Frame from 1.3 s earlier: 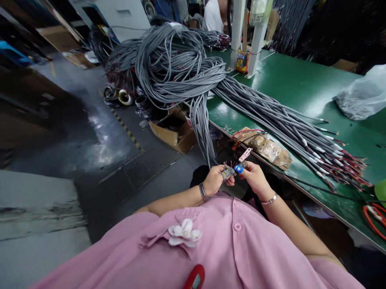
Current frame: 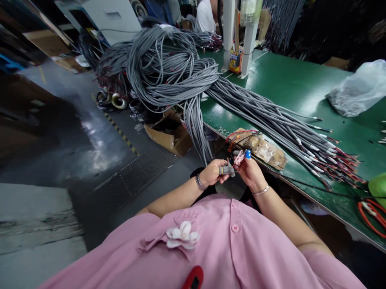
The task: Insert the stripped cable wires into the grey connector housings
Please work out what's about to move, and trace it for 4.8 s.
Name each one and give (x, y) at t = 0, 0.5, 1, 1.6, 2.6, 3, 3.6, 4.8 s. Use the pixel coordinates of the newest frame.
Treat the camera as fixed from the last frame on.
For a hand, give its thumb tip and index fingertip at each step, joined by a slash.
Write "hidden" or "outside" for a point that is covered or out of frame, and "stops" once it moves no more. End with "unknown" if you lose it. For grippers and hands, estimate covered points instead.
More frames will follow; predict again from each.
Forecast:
grey cable with stripped wire ends: (228, 168) (227, 170) (228, 168) (228, 169) (227, 168) (226, 170) (227, 179) (224, 168)
left hand: (234, 169)/(233, 174) (233, 172)/(232, 177) (233, 168)/(234, 174) (234, 170)/(233, 175) (233, 169)/(232, 172) (231, 170)/(230, 173) (237, 183)/(232, 187) (230, 168)/(231, 173)
right hand: (246, 152)/(237, 156) (251, 152)/(237, 156) (250, 154)/(238, 160) (250, 152)/(239, 155) (248, 151)/(241, 155) (253, 153)/(238, 157) (231, 177)/(231, 176) (246, 156)/(238, 162)

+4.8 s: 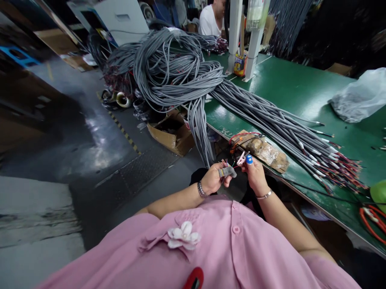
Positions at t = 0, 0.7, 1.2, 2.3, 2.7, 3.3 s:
grey cable with stripped wire ends: (227, 169) (229, 170) (230, 169) (242, 171) (275, 165) (340, 153)
left hand: (233, 169)/(234, 174) (234, 170)/(235, 176) (235, 169)/(233, 173) (237, 179)/(234, 169) (240, 179)/(238, 172) (253, 144)/(247, 148)
right hand: (249, 157)/(240, 163) (256, 153)/(241, 158) (249, 155)/(241, 157) (255, 172)/(249, 170) unknown

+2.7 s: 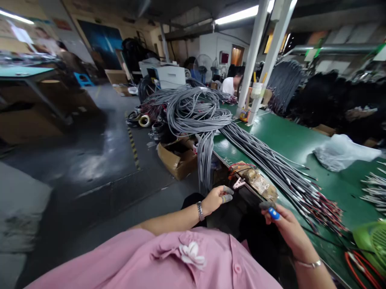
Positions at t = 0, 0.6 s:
grey cable with stripped wire ends: (264, 192) (312, 188)
left hand: (234, 199)/(233, 194) (246, 169)/(242, 173)

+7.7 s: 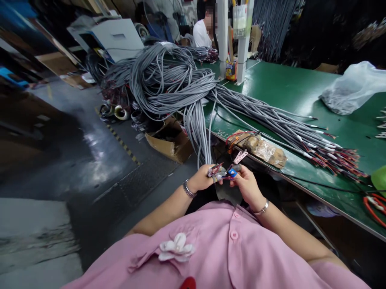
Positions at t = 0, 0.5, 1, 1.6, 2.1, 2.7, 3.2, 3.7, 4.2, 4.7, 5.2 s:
bunch of grey cables with red wire ends: (217, 172) (218, 173) (215, 173) (207, 167) (213, 169) (211, 166) (213, 167) (214, 168) (214, 168) (213, 168) (213, 160)
left hand: (223, 178)/(223, 180) (227, 178)/(224, 178) (225, 178)/(222, 181) (222, 167)/(219, 176) (225, 172)/(221, 179) (225, 167)/(220, 175) (225, 171)/(220, 177) stops
right hand: (230, 171)/(231, 171) (229, 175)/(233, 175) (225, 172)/(226, 173) (229, 175)/(228, 175) (228, 169)/(229, 171) (229, 174)/(230, 175) (228, 168)/(229, 171) (228, 167)/(230, 171) (229, 169)/(232, 172) (236, 166)/(237, 167) (250, 157)/(240, 162)

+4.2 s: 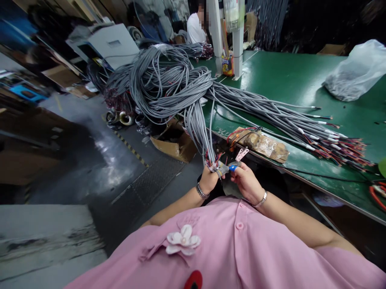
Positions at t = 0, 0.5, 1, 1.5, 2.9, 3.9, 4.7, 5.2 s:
bunch of grey cables with red wire ends: (217, 167) (216, 167) (214, 160) (220, 157) (224, 154) (220, 160) (221, 163) (222, 164)
left hand: (228, 167)/(224, 175) (228, 169)/(225, 175) (227, 169)/(224, 172) (231, 165)/(229, 167) (229, 163)/(228, 164) (229, 169)/(227, 172) (231, 166)/(228, 174) (232, 168)/(228, 175)
right hand: (231, 167)/(234, 169) (237, 164)/(239, 164) (251, 153)/(242, 159) (248, 149)/(240, 153) (247, 150)/(238, 153) (251, 149)/(240, 153) (246, 150)/(241, 152) (246, 151)/(242, 153)

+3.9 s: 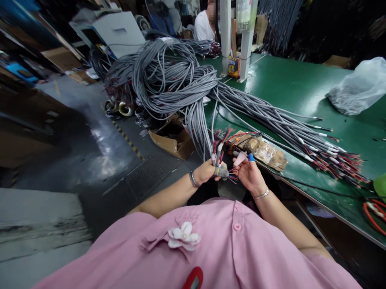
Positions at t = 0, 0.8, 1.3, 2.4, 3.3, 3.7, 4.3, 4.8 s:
bunch of grey cables with red wire ends: (218, 163) (219, 166) (220, 167) (218, 178) (219, 168) (222, 170) (220, 176) (217, 172)
left hand: (227, 174)/(224, 176) (229, 171)/(225, 178) (229, 173)/(225, 179) (226, 180)/(221, 185) (231, 171)/(227, 181) (232, 173)/(227, 182) stops
right hand: (250, 155)/(239, 158) (246, 156)/(240, 157) (245, 157)/(241, 158) (229, 176)/(229, 175) (248, 156)/(239, 161) (247, 155)/(239, 158) (233, 172)/(233, 175) (232, 174)/(231, 172)

